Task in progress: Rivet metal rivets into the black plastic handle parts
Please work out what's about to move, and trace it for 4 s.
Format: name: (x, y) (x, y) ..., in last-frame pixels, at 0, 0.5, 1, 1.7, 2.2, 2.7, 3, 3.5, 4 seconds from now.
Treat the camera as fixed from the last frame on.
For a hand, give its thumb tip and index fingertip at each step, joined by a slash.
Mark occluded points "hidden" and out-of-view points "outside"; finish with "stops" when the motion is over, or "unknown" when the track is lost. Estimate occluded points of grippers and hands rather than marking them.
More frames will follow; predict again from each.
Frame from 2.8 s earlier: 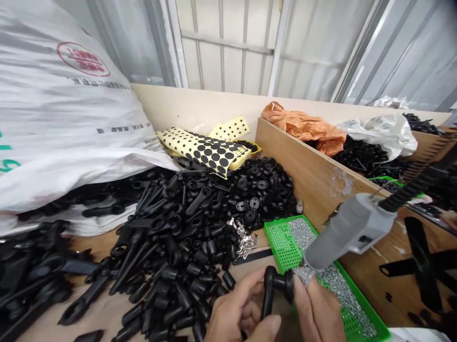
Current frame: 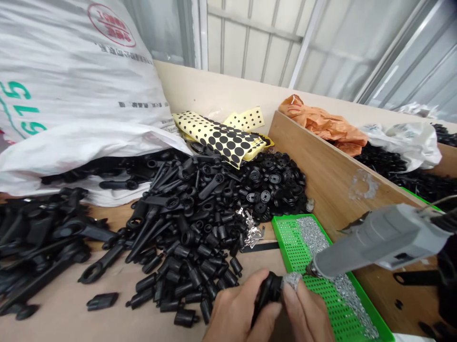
black plastic crank handle: (266, 296) (273, 291) (279, 285) (275, 262) (274, 261) (275, 260) (277, 257) stops
gray electric screwdriver: (375, 241) (375, 241) (375, 241) (347, 202) (335, 206) (362, 204) (394, 210) (399, 209) (404, 209)

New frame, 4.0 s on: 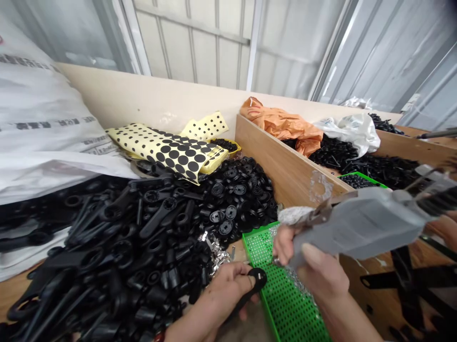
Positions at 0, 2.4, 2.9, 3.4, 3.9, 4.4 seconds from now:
gray electric screwdriver: (353, 228) hidden hidden (317, 255) stops
left hand: (260, 279)/(261, 284) (251, 275)/(255, 272) outside (43, 303)/(66, 274) (181, 291)/(196, 280) (199, 270)/(212, 263)

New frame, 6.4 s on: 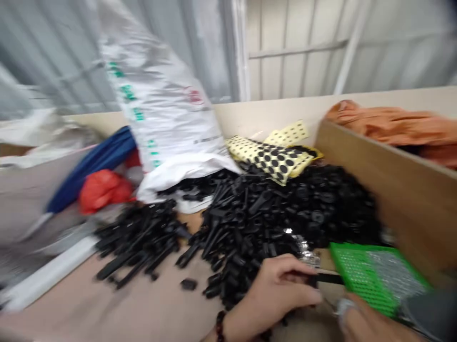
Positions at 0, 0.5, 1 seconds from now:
left hand: (324, 303)/(321, 282) (324, 333)/(328, 314) (299, 318)/(316, 304)

